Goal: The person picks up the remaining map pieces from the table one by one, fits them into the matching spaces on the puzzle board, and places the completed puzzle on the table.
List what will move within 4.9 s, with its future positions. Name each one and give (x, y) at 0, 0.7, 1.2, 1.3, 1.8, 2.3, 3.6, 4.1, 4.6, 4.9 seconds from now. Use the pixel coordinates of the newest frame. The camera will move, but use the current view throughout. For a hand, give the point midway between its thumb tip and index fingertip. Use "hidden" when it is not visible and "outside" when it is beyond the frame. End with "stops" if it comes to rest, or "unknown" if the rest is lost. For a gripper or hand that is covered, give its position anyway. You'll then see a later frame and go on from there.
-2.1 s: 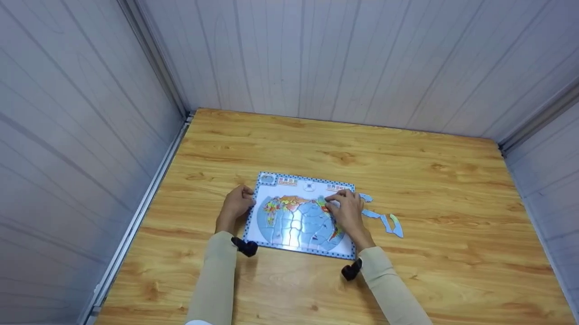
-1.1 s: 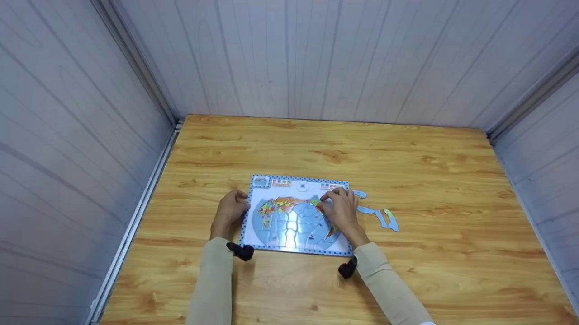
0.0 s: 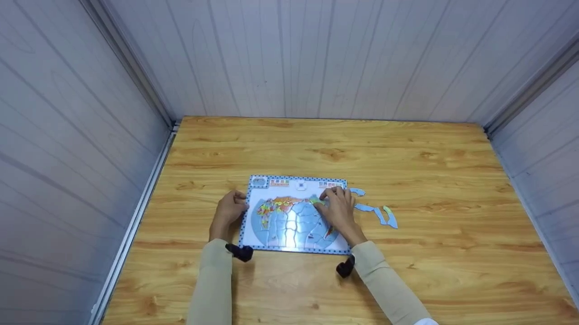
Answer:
right hand: (315, 200) (323, 198) (341, 194) (344, 194) (358, 196) (373, 197) (389, 211) (389, 215) stops

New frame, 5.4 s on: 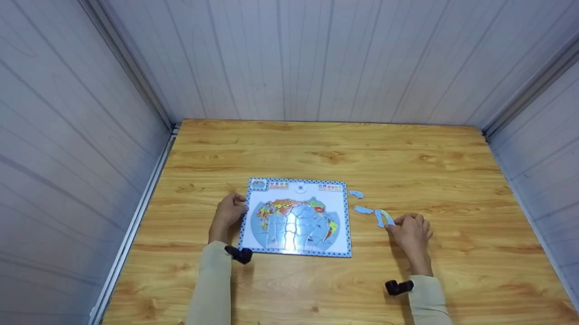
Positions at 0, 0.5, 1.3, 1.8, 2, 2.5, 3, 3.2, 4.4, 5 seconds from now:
curved blue and yellow puzzle piece: (389, 218) (390, 218) (389, 214) (384, 210) (381, 207) (376, 204) (370, 201) (366, 200) (344, 198) (334, 200)
right hand: (388, 223) (387, 223) (391, 215) (387, 211) (384, 209) (379, 206) (372, 203) (368, 202) (347, 200) (337, 201)

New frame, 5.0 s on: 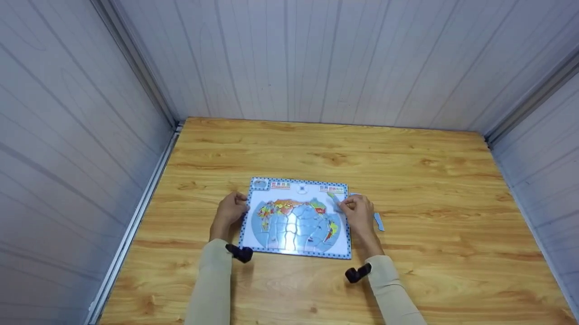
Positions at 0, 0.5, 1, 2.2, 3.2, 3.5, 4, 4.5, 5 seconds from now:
right hand: (338, 203) (334, 204) (331, 204) (329, 205) (336, 203) (343, 203) (354, 204) (361, 207) (361, 210)

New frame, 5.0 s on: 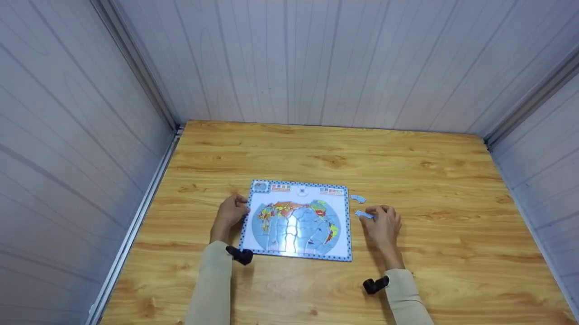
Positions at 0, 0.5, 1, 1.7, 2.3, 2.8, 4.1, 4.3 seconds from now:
elongated light blue puzzle piece: (365, 215) (365, 215) (364, 215) (360, 212) (352, 204) (342, 199) (314, 193) (311, 194)
right hand: (361, 212) (363, 213) (362, 214) (359, 210) (352, 203) (343, 198) (314, 192) (312, 192)

